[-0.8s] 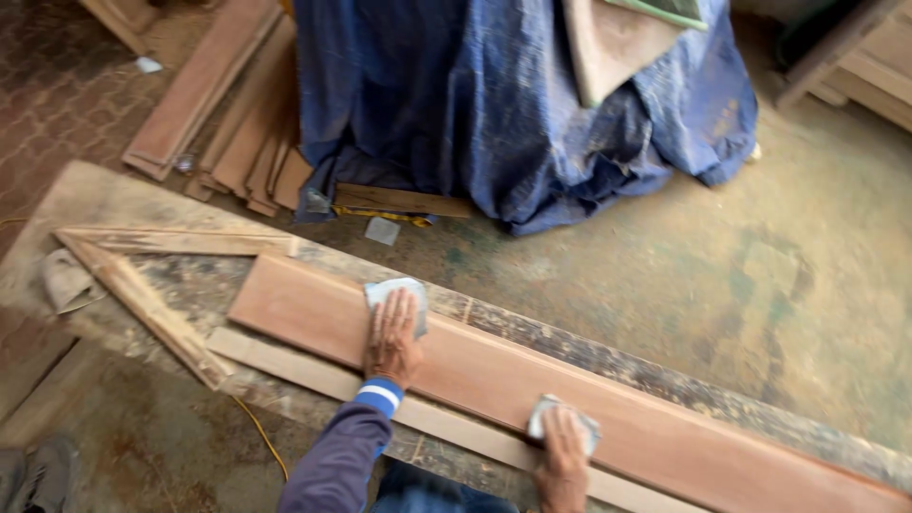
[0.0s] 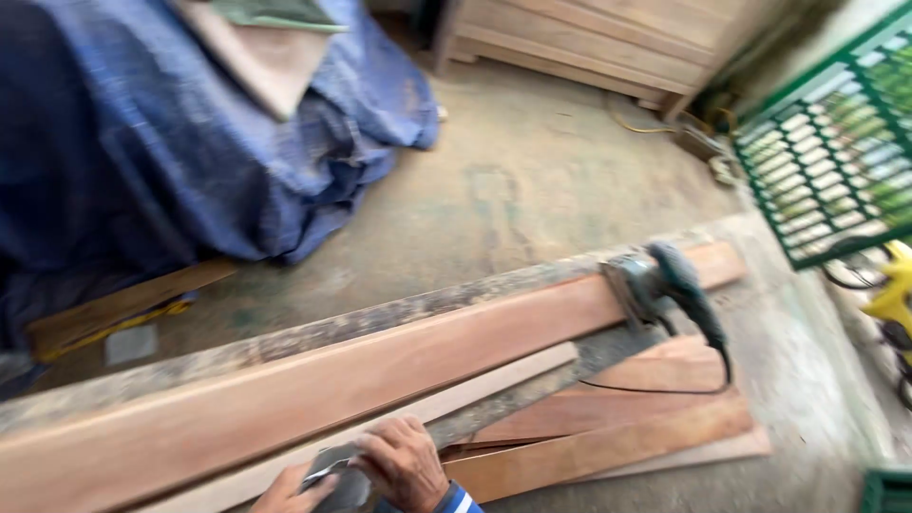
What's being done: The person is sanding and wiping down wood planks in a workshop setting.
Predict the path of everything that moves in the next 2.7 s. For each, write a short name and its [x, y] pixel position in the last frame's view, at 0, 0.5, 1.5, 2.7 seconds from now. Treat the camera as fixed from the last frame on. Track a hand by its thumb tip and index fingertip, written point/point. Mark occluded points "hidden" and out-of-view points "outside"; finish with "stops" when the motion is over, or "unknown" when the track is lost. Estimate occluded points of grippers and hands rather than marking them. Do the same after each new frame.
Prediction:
pale blue-grey sandpaper sheet: [333, 477] [273, 451] [399, 352] [438, 328]
teal electric orbital sander: [658, 289] [658, 289] [590, 325] [544, 343]
left hand: [336, 480]/[344, 459] [279, 483]/[274, 471] [398, 362]/[395, 352] [437, 339]/[433, 336]
right hand: [367, 452]/[373, 436] [693, 335]/[724, 322] [623, 361]/[626, 347] [578, 368]/[583, 353]

